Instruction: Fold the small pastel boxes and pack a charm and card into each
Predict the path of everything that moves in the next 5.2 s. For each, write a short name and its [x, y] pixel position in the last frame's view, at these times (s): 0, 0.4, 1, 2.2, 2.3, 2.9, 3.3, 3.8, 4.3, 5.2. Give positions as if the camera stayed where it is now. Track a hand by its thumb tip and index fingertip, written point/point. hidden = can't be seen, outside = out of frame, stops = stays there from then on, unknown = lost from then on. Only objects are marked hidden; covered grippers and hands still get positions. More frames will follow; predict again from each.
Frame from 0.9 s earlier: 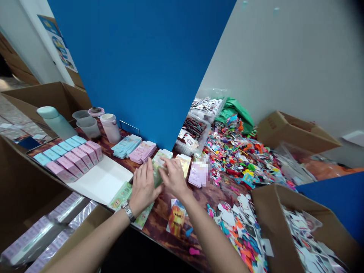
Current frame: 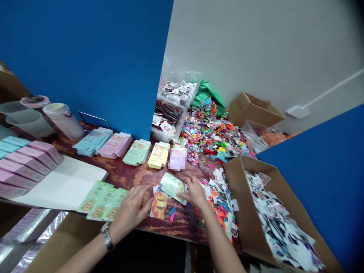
green pastel box: [173, 187] [180, 193] [165, 186] [160, 192] [160, 190] [154, 193] [150, 189] [153, 191] [158, 197] [164, 203]
orange picture card: [160, 202] [160, 202] [160, 202] hidden hidden hidden [163, 202] [168, 184] [158, 192] [163, 199]
left hand: [150, 198]/[153, 186] [171, 202]/[175, 180] [163, 192]/[161, 172] [160, 198]/[154, 173] [160, 197]/[154, 171] [162, 201]/[152, 171] [158, 199]/[149, 176] [159, 198]/[150, 183] [165, 204]/[157, 186] [169, 212]/[163, 192]
right hand: [180, 192]/[184, 181] [183, 187]/[182, 187] [170, 189]/[170, 178] [167, 193]/[161, 185] [166, 198]/[161, 182] [166, 189]/[164, 181] [163, 210]/[166, 196] [180, 188]/[177, 179] [218, 202]/[214, 198] [222, 189]/[218, 185]

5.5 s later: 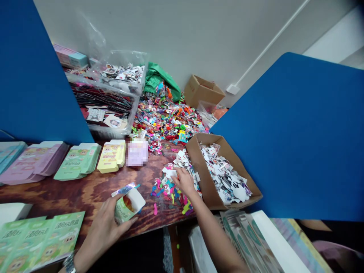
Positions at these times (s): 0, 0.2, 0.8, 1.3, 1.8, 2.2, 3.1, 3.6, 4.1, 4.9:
green pastel box: [126, 209] [125, 209] [127, 211] [130, 212] [128, 213] [128, 212] [133, 207] [124, 202] [125, 205] [118, 203]
small white sticker: [171, 174] [172, 174] [180, 176] [182, 205] [171, 204] [176, 193] [139, 195] hidden hidden hidden
small bunch of colorful charms: hidden hidden hidden hidden hidden [173, 189] [137, 198] [130, 195] [127, 196] [122, 197]
left hand: [134, 214]/[124, 196] [133, 216]/[123, 197] [134, 217]/[126, 198] [137, 217]/[130, 199] [136, 219]/[128, 200] [135, 219]/[128, 200] [137, 212]/[130, 196] [131, 208]/[121, 191] [127, 211]/[123, 194] [126, 209]/[114, 194]
right hand: [174, 175]/[174, 167] [172, 175]/[173, 170] [185, 177]/[182, 177] [180, 209]/[181, 200] [170, 209]/[171, 197] [175, 196]/[174, 189] [142, 200]/[139, 192] [156, 196]/[154, 191] [136, 199]/[131, 196] [142, 210]/[138, 203]

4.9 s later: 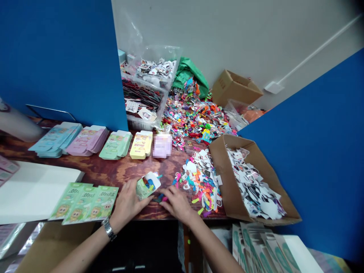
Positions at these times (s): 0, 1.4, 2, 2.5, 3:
green pastel box: [146, 187] [147, 191] [128, 196] [125, 197] [121, 198]
left hand: [152, 193]/[143, 179] [152, 195]/[145, 171] [127, 202]/[132, 186] unknown
right hand: [164, 198]/[161, 191] [156, 188]/[150, 185] [140, 197]/[134, 186] [198, 194]/[205, 183] [189, 176]/[194, 167]

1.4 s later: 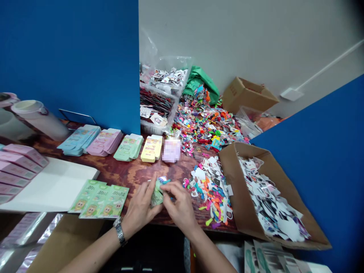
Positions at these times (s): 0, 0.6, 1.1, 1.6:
green pastel box: [156, 194] [138, 197] [135, 198] [131, 199]
left hand: [160, 199]/[155, 174] [136, 203]/[142, 188] unknown
right hand: [165, 192]/[159, 189] [150, 200]/[144, 189] [207, 203]/[213, 192] [197, 183]/[203, 174]

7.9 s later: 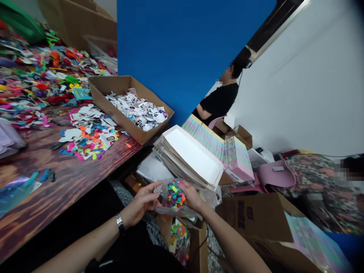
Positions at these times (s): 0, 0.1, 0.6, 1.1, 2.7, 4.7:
clear plastic bag of colorful charms: [171, 197] [171, 196] [174, 198] [175, 202] hidden [183, 207]
handful of colorful charms: [175, 194] [176, 193] [183, 194] [184, 193] [65, 144] [65, 144]
right hand: [177, 198]/[172, 185] [176, 198]/[172, 184] [188, 200]/[184, 185] [188, 196]/[184, 181] [75, 128]/[49, 113] [186, 194]/[180, 187]

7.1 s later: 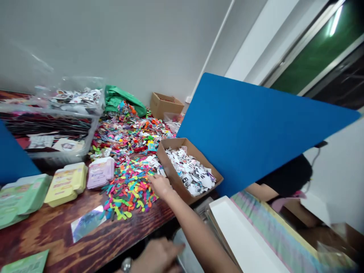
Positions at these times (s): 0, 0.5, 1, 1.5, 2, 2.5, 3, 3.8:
handful of colorful charms: [128, 193] [131, 184] [133, 184] [127, 194] stops
white die-cut sticker: hidden hidden hidden [137, 174] [133, 170] [129, 170] [126, 159] [129, 180]
white die-cut sticker: hidden hidden hidden hidden [153, 172] [135, 169] [141, 164] [140, 178]
right hand: [149, 184]/[145, 179] [148, 172]/[148, 159] [153, 166]/[149, 163] [143, 177]/[137, 169] [150, 173]/[147, 163] [136, 169]/[134, 166] [147, 164]/[148, 166] [141, 182]/[140, 182]

